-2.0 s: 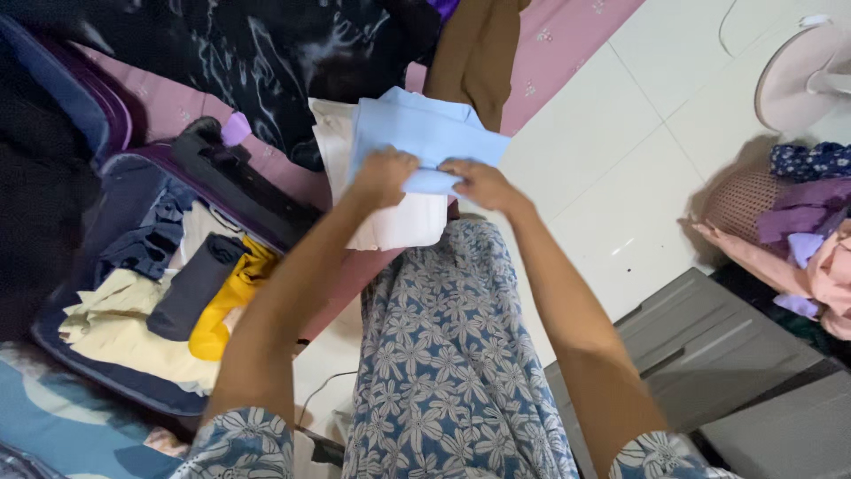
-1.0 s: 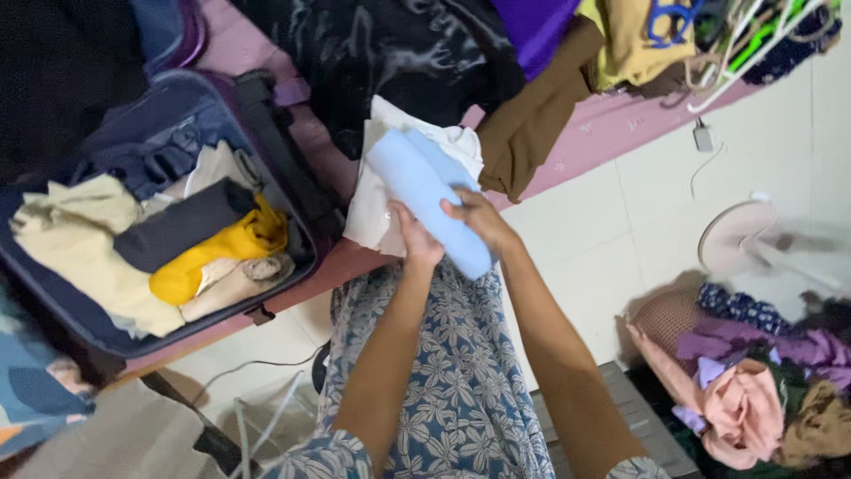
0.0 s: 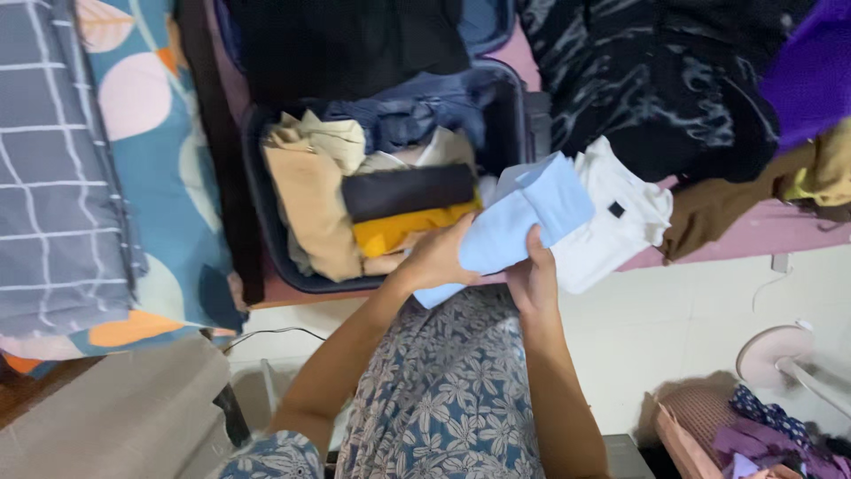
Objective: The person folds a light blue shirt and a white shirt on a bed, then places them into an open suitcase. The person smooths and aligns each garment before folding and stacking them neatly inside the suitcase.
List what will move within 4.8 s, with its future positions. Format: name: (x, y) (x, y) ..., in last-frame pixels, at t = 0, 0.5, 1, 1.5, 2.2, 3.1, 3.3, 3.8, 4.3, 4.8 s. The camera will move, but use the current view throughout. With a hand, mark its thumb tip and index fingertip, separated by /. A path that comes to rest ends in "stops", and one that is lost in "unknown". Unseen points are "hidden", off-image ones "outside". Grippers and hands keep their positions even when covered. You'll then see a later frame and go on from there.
light blue shirt: (512, 224) (432, 163) (416, 99) (415, 127) (421, 120) (427, 115) (448, 114) (440, 152) stops
white shirt with black neck label: (609, 224) (609, 224) (609, 224) (609, 224) (609, 224) (609, 224) (609, 224) (611, 230) (619, 251) (720, 330)
left hand: (485, 279)/(483, 210) (409, 189)/(433, 135) (398, 130)/(398, 87) (376, 159)/(396, 114) (364, 158)/(372, 120) (407, 155)/(407, 104) (432, 143)/(425, 96) (542, 241)/(555, 215) (532, 248)/(526, 221) (590, 266)/(594, 257)
right hand: (540, 228)/(534, 209) (460, 180)/(456, 143) (450, 112)/(448, 79) (451, 138)/(439, 103) (462, 145)/(473, 110) (448, 132)/(458, 89) (524, 191)/(525, 172) (576, 267)/(591, 264) (579, 275)/(578, 263) (695, 333)/(694, 300)

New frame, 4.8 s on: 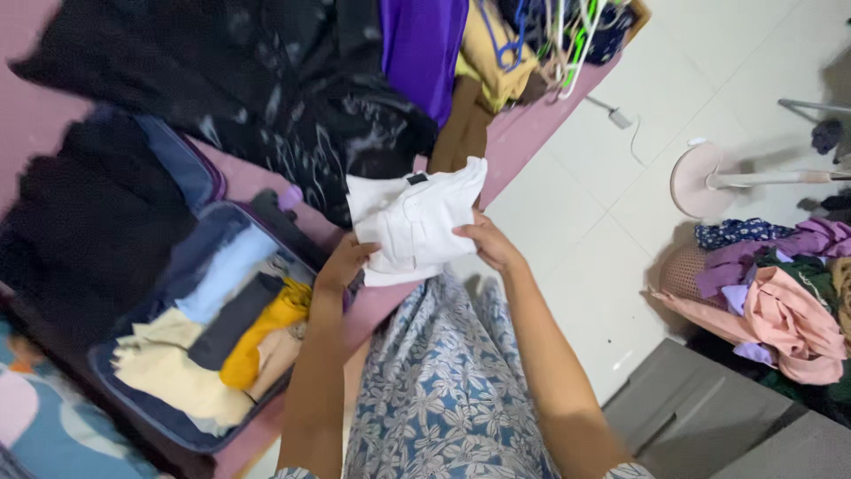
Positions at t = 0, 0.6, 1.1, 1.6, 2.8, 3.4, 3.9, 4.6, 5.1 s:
white shirt with black neck label: (416, 220) (392, 138) (353, 177) (374, 148) (397, 155) (366, 136) (365, 130) (378, 124) (420, 134)
left hand: (378, 246)/(383, 237) (329, 154)/(336, 109) (266, 114)/(248, 89) (210, 103)/(160, 49) (341, 74)/(321, 61) (398, 176)/(391, 154) (388, 184)/(384, 179) (401, 174)/(380, 167) (332, 116)/(328, 139)
right hand: (454, 231)/(445, 209) (483, 165)/(471, 125) (474, 156)/(456, 126) (573, 127)/(589, 132) (520, 93)/(525, 72) (429, 87)/(431, 73) (434, 70)/(439, 66) (433, 36)/(441, 38) (504, 185)/(508, 199)

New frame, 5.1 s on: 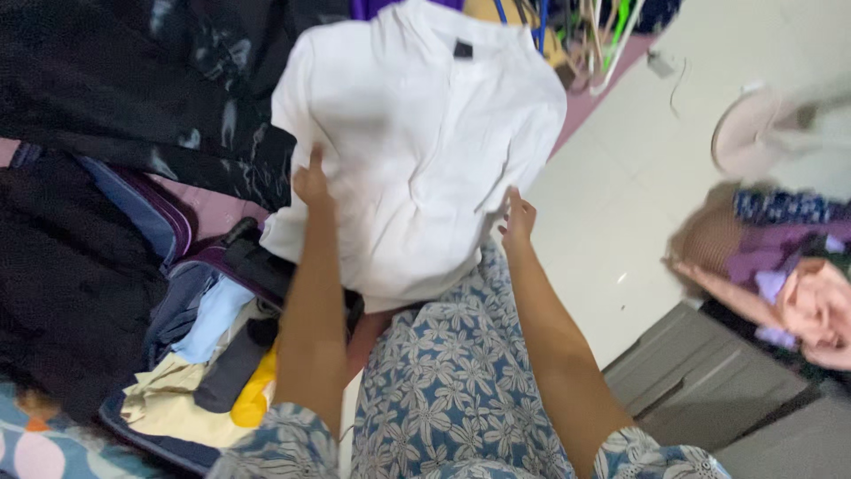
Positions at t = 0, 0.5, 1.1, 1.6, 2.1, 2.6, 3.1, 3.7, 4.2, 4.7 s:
white shirt with black neck label: (415, 153) (408, 164) (410, 164) (411, 165) (416, 148) (412, 134) (422, 185) (317, 189) (372, 123) outside
left hand: (316, 147)/(316, 170) (282, 155)/(268, 135) (285, 139)/(286, 145) (287, 151)/(288, 157) (442, 209)/(459, 139) (389, 169)/(380, 137) (460, 210)/(456, 186) (108, 339)/(124, 317) (11, 128)/(8, 123) outside
right hand: (514, 190)/(520, 199) (528, 214)/(531, 207) (553, 204)/(546, 201) (561, 209)/(548, 205) (484, 194)/(495, 196) (542, 212)/(552, 181) (451, 255)/(466, 199) (528, 173)/(518, 173) outside unknown

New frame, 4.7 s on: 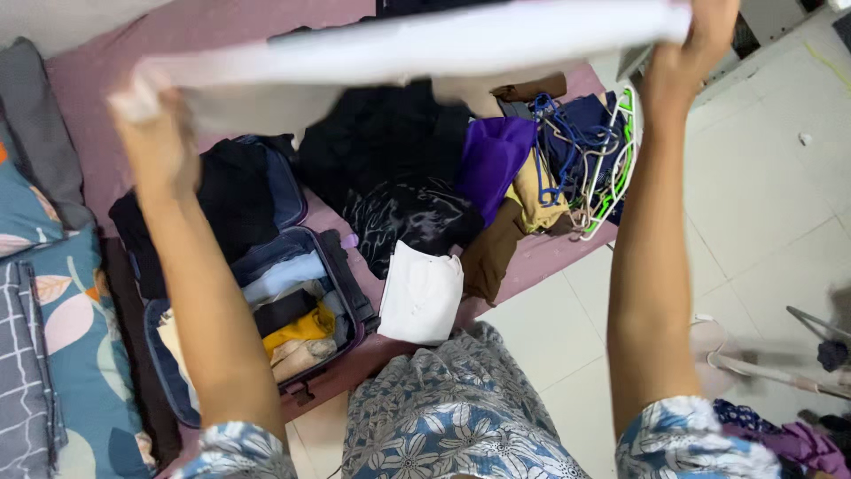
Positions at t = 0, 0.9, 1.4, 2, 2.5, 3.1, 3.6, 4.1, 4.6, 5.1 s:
white shirt with black neck label: (412, 56) (428, 204) (449, 203) (466, 232) (472, 224) (470, 208) (477, 202) (463, 214) (466, 219) (459, 220)
left hand: (172, 92)/(164, 88) (439, 348)/(445, 341) (446, 367)/(449, 357) (351, 216)/(341, 202) (349, 210)/(338, 207) (332, 204)/(324, 211) (349, 158)/(352, 150) (343, 169)/(338, 161) (329, 163)/(319, 160) (325, 166)/(324, 164)

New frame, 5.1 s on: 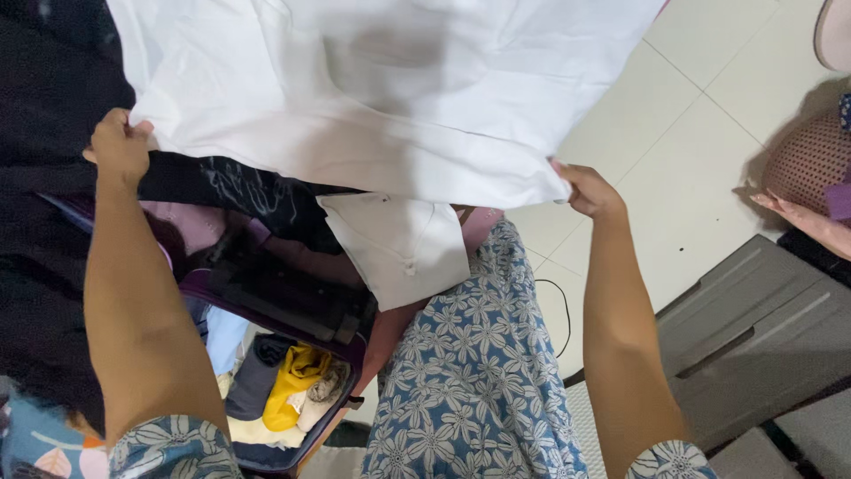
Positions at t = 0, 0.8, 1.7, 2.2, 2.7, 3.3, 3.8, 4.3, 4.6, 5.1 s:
white shirt with black neck label: (379, 87) (373, 84) (360, 51) (347, 38) (327, 48) (344, 48) (356, 35) (363, 53) (378, 33) (343, 48)
left hand: (142, 132)/(138, 128) (162, 139)/(106, 137) (179, 143)/(181, 140) (174, 142)/(165, 137) (169, 87)/(223, 77) (240, 128)/(211, 71) (239, 111)/(213, 58) outside outside outside
right hand: (564, 160)/(552, 163) (545, 165)/(544, 153) (476, 112)/(493, 97) (312, 67)/(341, 41) (315, 176)/(289, 168) (332, 161)/(325, 134) (383, 140)/(397, 83) outside outside (580, 88)/(585, 80)

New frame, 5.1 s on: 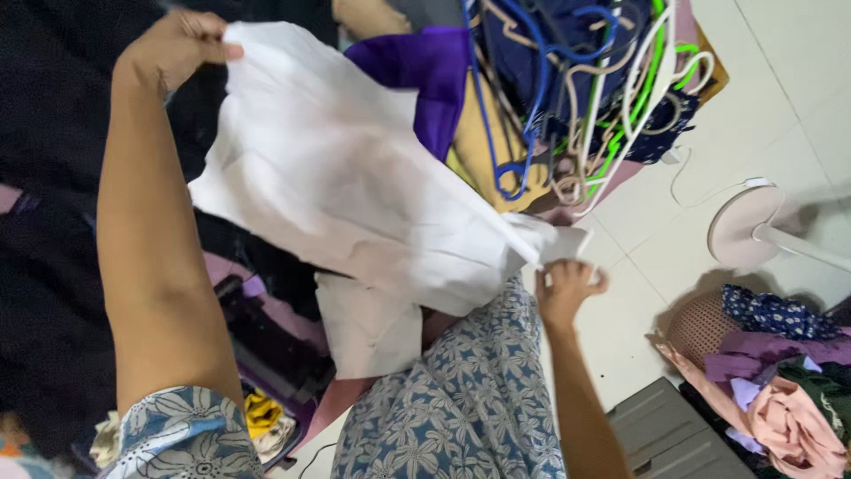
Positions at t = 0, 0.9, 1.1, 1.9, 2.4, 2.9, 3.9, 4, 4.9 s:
white shirt with black neck label: (359, 186) (353, 217) (339, 223) (320, 200) (316, 199) (306, 200) (327, 202) (324, 202) (388, 218)
left hand: (242, 58)/(225, 54) (220, 130)/(217, 124) (234, 114)/(220, 111) (202, 88)/(189, 78) (191, 103)/(192, 87) (232, 152)/(225, 125) (225, 130)/(242, 139) (242, 146)/(246, 142) (385, 231)/(398, 223)
right hand: (539, 266)/(544, 264) (465, 258)/(468, 240) (397, 221)/(394, 205) (384, 190)/(397, 192) (383, 187)/(396, 189) (334, 198)/(346, 192) (359, 188)/(367, 175) (360, 193)/(369, 168) (485, 287)/(477, 289)

